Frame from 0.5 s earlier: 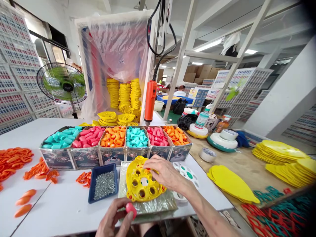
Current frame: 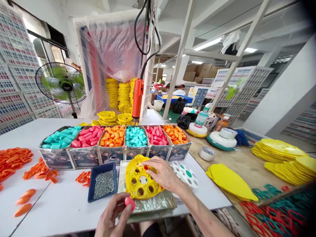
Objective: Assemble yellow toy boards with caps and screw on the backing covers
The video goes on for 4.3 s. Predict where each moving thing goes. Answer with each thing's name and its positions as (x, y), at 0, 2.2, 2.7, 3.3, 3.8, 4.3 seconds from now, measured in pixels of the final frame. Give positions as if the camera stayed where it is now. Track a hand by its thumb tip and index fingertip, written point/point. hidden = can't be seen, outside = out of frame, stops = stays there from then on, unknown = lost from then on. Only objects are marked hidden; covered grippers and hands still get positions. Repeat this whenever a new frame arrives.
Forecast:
pink cap: (130, 203) (137, 169) stops
orange cap: hidden hidden hidden (113, 140) (127, 159) (126, 174)
teal cap: hidden hidden hidden hidden (142, 148) (133, 170)
left hand: (132, 203)/(131, 198) (126, 189)/(126, 186) (118, 141)/(118, 138) (117, 139)/(116, 138) (132, 158)/(133, 148) (131, 174)/(133, 170)
right hand: (147, 170)/(141, 164) (150, 154)/(147, 152) (145, 139)/(143, 136) (145, 136)/(143, 138) (147, 145)/(142, 144) (136, 166)/(133, 165)

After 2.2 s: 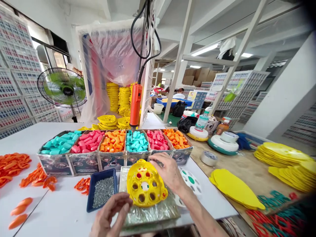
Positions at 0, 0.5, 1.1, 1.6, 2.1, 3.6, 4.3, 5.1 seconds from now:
orange cap: hidden hidden (114, 145) (128, 166) (128, 181) (145, 192) (142, 199) (142, 199)
teal cap: hidden hidden hidden (143, 153) (134, 177) (135, 188) stops
left hand: (127, 198)/(128, 194) (119, 147)/(119, 143) (118, 144)/(117, 143) (133, 164)/(134, 154) (132, 181)/(134, 177) (121, 209)/(118, 188) (102, 192)/(101, 181) (65, 147)/(68, 143)
right hand: (152, 160)/(148, 158) (147, 144)/(144, 141) (146, 141)/(144, 142) (149, 150)/(143, 149) (138, 173)/(135, 172) (141, 196)/(141, 191) (134, 173)/(131, 173) (93, 143)/(90, 141)

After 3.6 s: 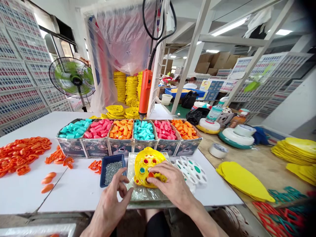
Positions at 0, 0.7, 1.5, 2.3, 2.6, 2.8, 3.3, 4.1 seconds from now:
pink cap: hidden hidden hidden hidden (111, 129) (122, 135) (157, 173) hidden
teal cap: hidden hidden hidden hidden (77, 127) (81, 132) (116, 183) (136, 193)
left hand: (129, 187)/(127, 170) (112, 172)/(111, 163) (78, 132)/(80, 129) (79, 133)/(81, 131) (78, 128)/(80, 127) (82, 132)/(85, 129) (118, 186)/(119, 176) (136, 198)/(137, 184)
right hand: (148, 178)/(147, 174) (141, 158)/(138, 158) (102, 130)/(100, 128) (98, 127)/(96, 127) (106, 130)/(105, 127) (117, 138)/(117, 132) (156, 176)/(151, 170) (149, 195)/(148, 183)

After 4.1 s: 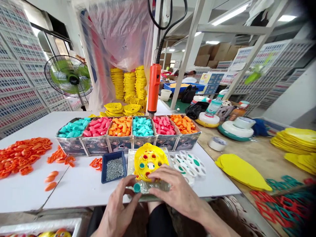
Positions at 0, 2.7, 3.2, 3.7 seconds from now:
teal cap: (137, 188) (158, 160) stops
red plastic link: hidden hidden outside (228, 183)
right hand: (148, 189)/(147, 178) (267, 190)/(267, 193) outside/(315, 194) (224, 166)/(218, 178)

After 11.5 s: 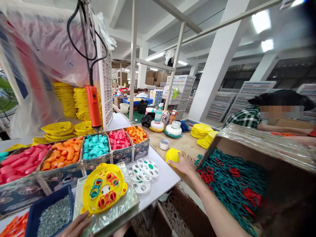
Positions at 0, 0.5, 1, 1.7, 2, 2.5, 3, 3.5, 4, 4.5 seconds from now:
yellow backing cover: (173, 156) (167, 153) (121, 217) (103, 193) (101, 192) (101, 191) (103, 191) (103, 190) stops
right hand: (170, 161)/(178, 154) (164, 162)/(171, 149) outside/(124, 191) (104, 226)/(106, 177) (97, 220)/(104, 176) (95, 220)/(102, 177) (99, 213)/(104, 177) (104, 200)/(104, 175) (106, 202)/(103, 178) (107, 209)/(103, 177)

